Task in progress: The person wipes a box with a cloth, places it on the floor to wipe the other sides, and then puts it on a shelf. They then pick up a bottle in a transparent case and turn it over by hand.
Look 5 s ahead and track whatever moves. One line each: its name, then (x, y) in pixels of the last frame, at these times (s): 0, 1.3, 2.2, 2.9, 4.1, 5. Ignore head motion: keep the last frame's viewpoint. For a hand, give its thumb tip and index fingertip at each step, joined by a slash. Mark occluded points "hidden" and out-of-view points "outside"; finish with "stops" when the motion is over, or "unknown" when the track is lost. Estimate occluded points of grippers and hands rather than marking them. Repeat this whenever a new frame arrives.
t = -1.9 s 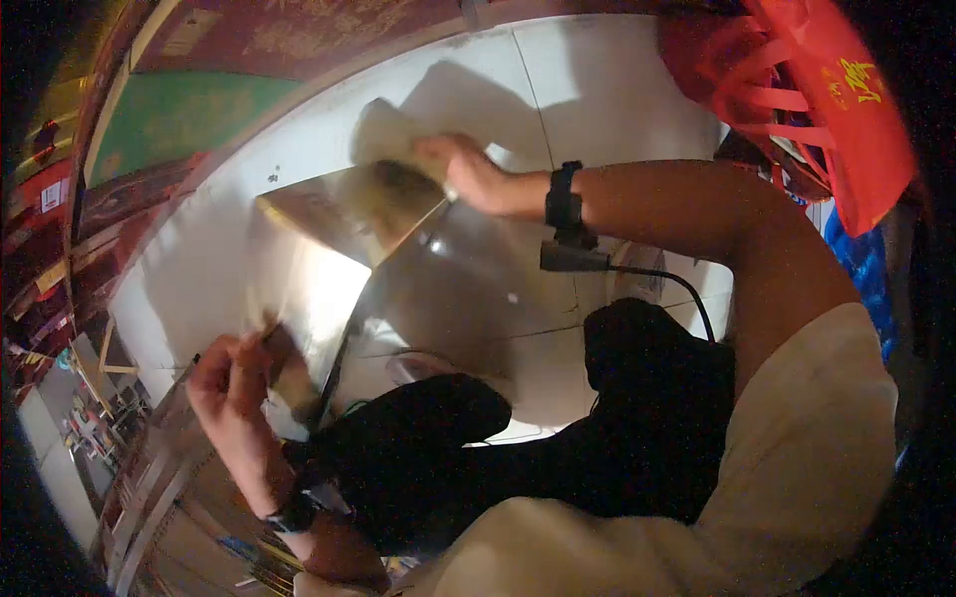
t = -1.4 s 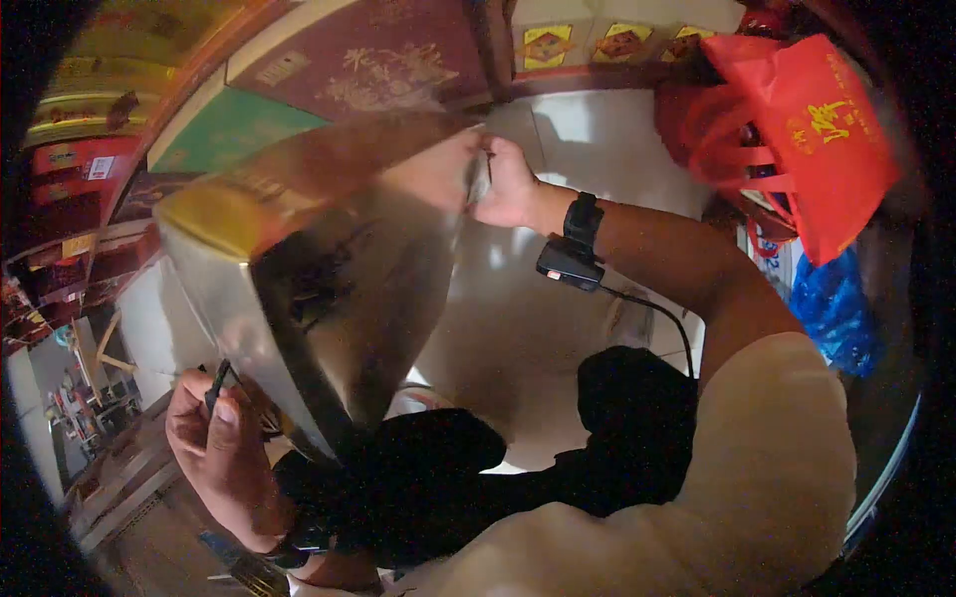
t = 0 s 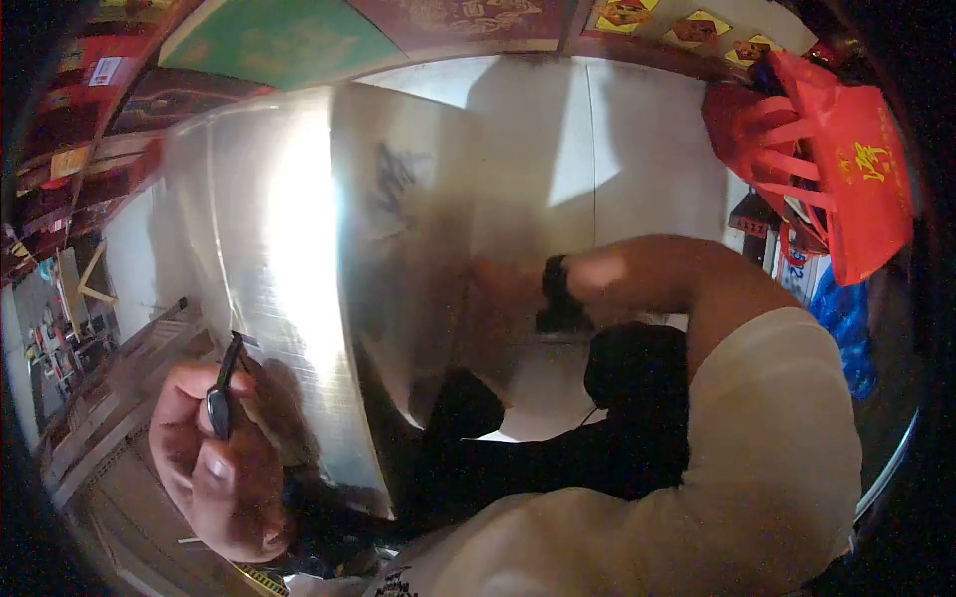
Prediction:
gold liquor gift box with handle: (336, 276) (288, 327) hidden hidden hidden hidden
left hand: (211, 445)/(234, 379) (292, 407)/(307, 404) unknown

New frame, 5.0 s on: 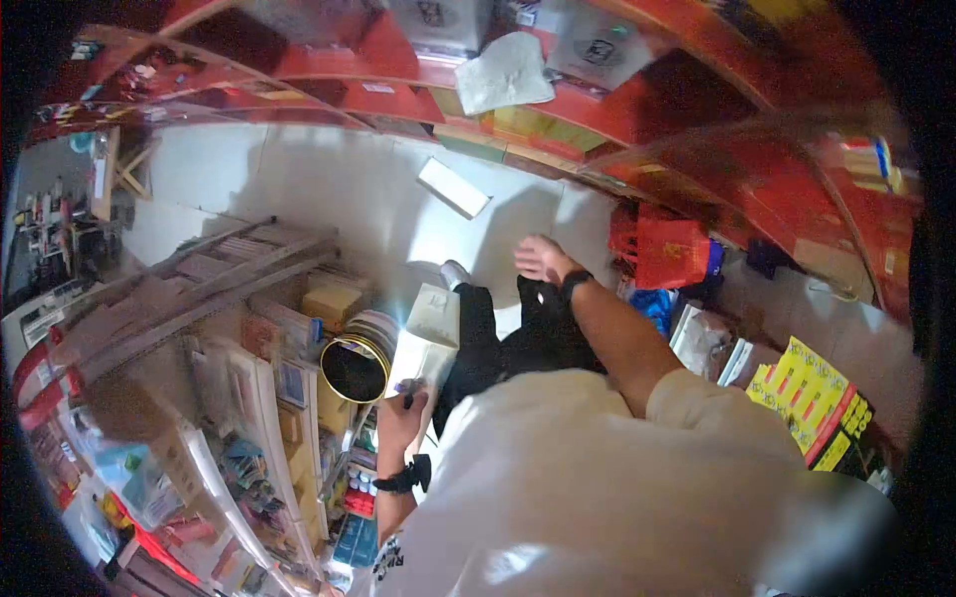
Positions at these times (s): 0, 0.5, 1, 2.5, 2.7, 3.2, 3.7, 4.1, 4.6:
gold liquor gift box with handle: (426, 343) (426, 336) hidden (421, 389) (409, 418) (322, 452) (207, 463) (267, 493) (623, 224)
purple promotional cardboard sleeve with white back: (453, 188) (453, 188) (453, 188) (413, 173) (409, 179) (408, 208) (393, 183) (428, 185) (455, 178)
right hand: (523, 235)/(516, 240) (486, 257)/(489, 257) unknown

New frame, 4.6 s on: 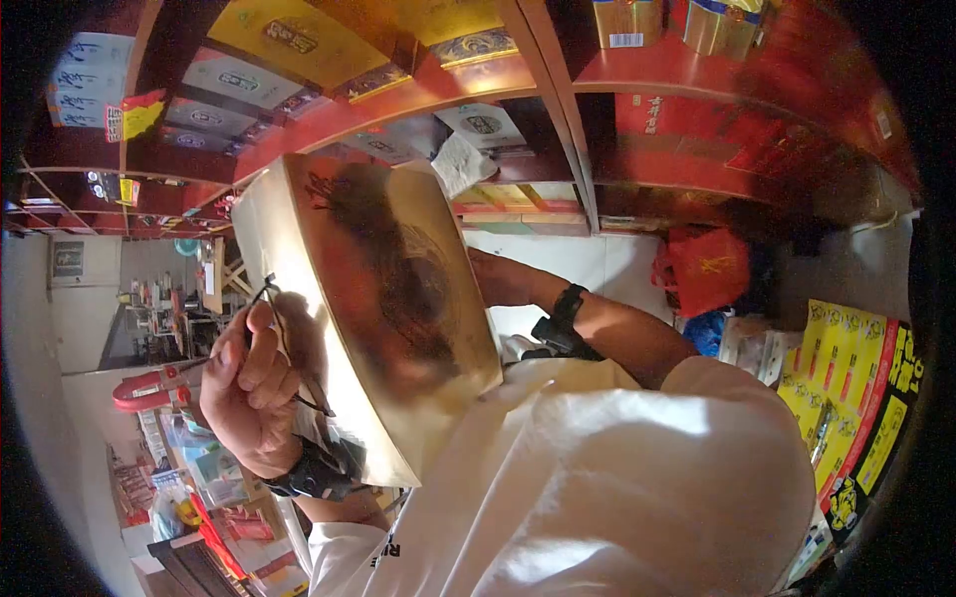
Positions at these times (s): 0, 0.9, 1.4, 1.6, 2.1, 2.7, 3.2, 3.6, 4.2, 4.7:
gold liquor gift box with handle: (373, 306) (356, 304) (213, 337) (158, 423) (209, 259) hidden hidden hidden hidden hidden
purple promotional cardboard sleeve with white back: (441, 283) (456, 272) (417, 266) (408, 263) (402, 242) (260, 272) (117, 134) (90, 121) (102, 50) hidden
left hand: (219, 345)/(259, 309) (161, 366)/(201, 315) unknown
right hand: (467, 262)/(442, 265) (473, 249)/(426, 254) (420, 257)/(362, 264) (420, 263)/(361, 271) (422, 267)/(356, 273) (219, 553)/(150, 427) unknown

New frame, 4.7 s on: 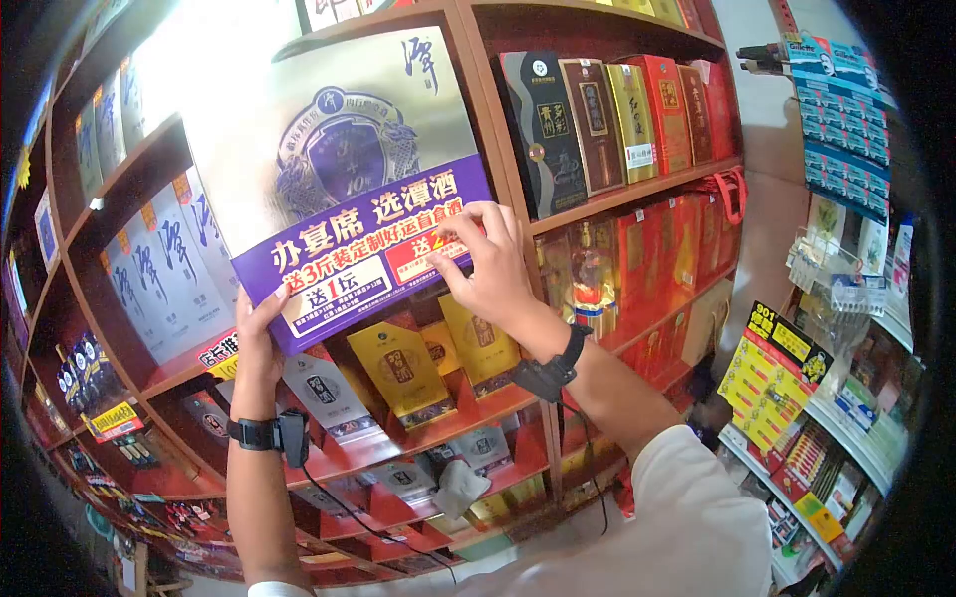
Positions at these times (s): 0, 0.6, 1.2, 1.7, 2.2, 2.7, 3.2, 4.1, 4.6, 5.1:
gold liquor gift box with handle: (344, 164) (337, 168) (351, 165) (357, 167) stops
purple promotional cardboard sleeve with white back: (366, 251) (366, 249) (371, 235) (375, 228) (377, 223) stops
left hand: (280, 285)/(281, 260) (290, 280)/(287, 255) (304, 259)/(291, 236) (316, 252)/(307, 241) (316, 248)/(304, 241) (329, 265)/(295, 250) (331, 267)/(286, 252) (336, 260)/(293, 231) (335, 249)/(308, 236) (327, 242)/(305, 237)
right hand: (439, 257)/(449, 235) (434, 253)/(446, 193) (427, 240)/(441, 187) (426, 234)/(436, 176) (424, 229)/(428, 175) (418, 237)/(440, 217) (427, 235)/(448, 227) (617, 447)/(625, 450) (575, 458)/(572, 448) (552, 470)/(549, 463)

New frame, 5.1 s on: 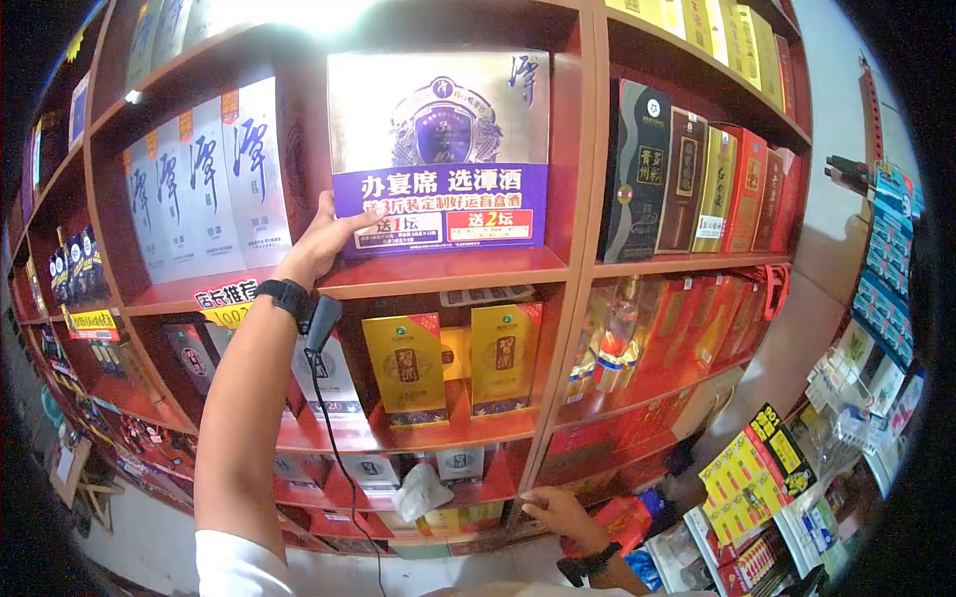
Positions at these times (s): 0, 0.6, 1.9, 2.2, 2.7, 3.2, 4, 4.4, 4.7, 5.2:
gold liquor gift box with handle: (441, 145) (440, 142) (437, 141) (385, 135) (409, 144) (404, 157) (400, 153) (397, 155) (363, 123) (403, 127)
purple promotional cardboard sleeve with white back: (441, 207) (443, 209) (445, 223) (418, 237) (497, 245) (514, 210) (505, 213) (498, 217) (387, 234) (447, 233)
left hand: (378, 211)/(354, 197) (367, 184)/(346, 191) (393, 251)/(334, 215) (426, 280)/(323, 232) (491, 323)/(352, 243) (478, 320)/(411, 242) (470, 368)/(423, 269) (459, 330)/(395, 235) (358, 304)/(337, 228) (344, 279)/(324, 206)
right hand: (526, 508)/(524, 499) (523, 509)/(522, 499) (391, 284)/(433, 193) (413, 257)/(457, 187) (527, 194)/(537, 163) (469, 211)/(525, 183) (464, 225)/(562, 153) (445, 227)/(561, 151) (331, 258)/(437, 150) (356, 273)/(404, 166)

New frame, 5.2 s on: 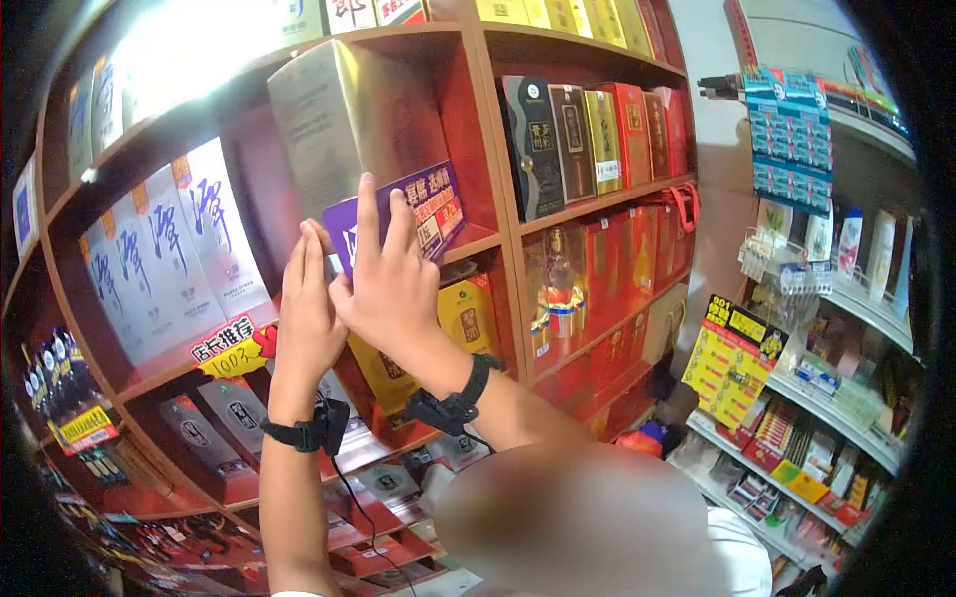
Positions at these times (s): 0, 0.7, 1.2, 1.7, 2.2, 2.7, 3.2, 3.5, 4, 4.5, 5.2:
gold liquor gift box with handle: (363, 149) (385, 141) (378, 146) (360, 150) (351, 148) (343, 160) (335, 161) (343, 162) (353, 161) (354, 165) (363, 164)
purple promotional cardboard sleeve with white back: (411, 216) (419, 220) (414, 219) (399, 231) (379, 218) (355, 222) (334, 236) (343, 235) (359, 233) (371, 228) (374, 225)
left hand: (337, 279)/(310, 224) (359, 141)/(301, 82) (363, 134)/(284, 86) (362, 135)/(283, 86) (305, 149)/(251, 111) (284, 162)/(254, 124) (283, 163)/(250, 138) (284, 162)/(250, 157) (271, 160)/(265, 167) (333, 279)/(289, 223) (326, 281)/(299, 226)
right hand: (350, 266)/(378, 172) (369, 220)/(398, 176) (386, 225)/(410, 192) (377, 224)/(397, 215) (326, 239)/(330, 215) (316, 219)/(334, 210) (289, 226)/(305, 217) (276, 222)/(288, 216) (280, 213)/(291, 204) (411, 144)/(441, 119) (398, 180)/(452, 125)

